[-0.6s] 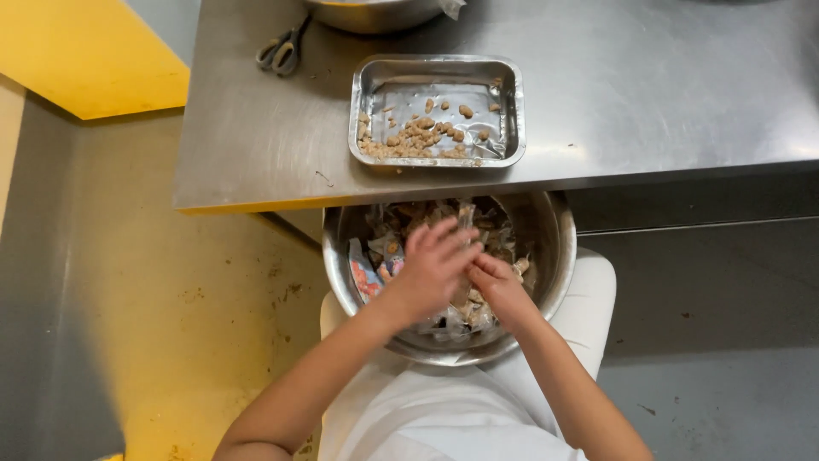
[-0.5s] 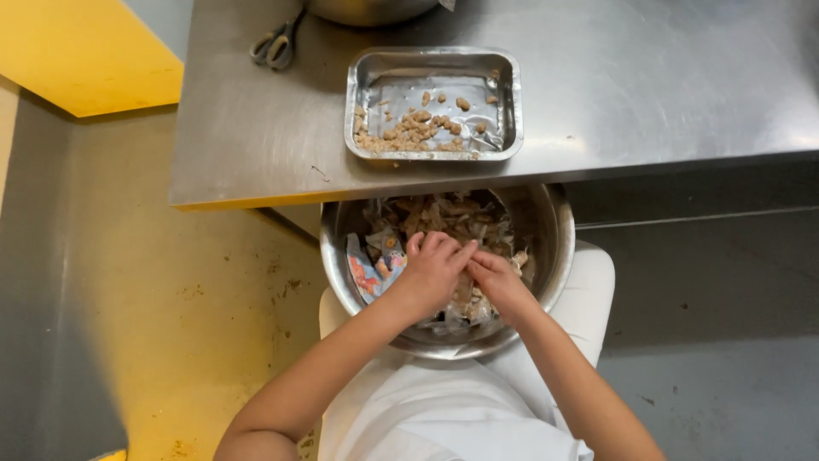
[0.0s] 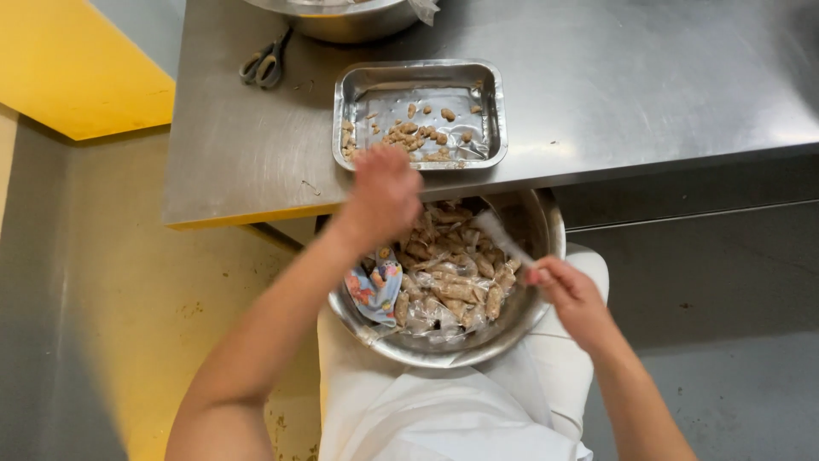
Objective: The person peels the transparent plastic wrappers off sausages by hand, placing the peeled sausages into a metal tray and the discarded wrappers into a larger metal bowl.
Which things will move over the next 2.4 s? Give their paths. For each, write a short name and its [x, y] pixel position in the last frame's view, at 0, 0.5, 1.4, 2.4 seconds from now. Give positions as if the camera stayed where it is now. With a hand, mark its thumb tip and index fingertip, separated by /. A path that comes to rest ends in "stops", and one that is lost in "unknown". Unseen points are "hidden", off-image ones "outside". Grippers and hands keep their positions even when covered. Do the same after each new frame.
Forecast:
transparent plastic sausage wrapper: [503, 239] [458, 270] [450, 268] [443, 302]
left hand: [405, 188]/[407, 186] [455, 262]/[468, 262] [453, 283]/[451, 277] [432, 287]/[435, 290]
right hand: [537, 272]/[523, 277] [464, 269]/[457, 268] [458, 279]/[454, 275] [447, 304]/[438, 309]

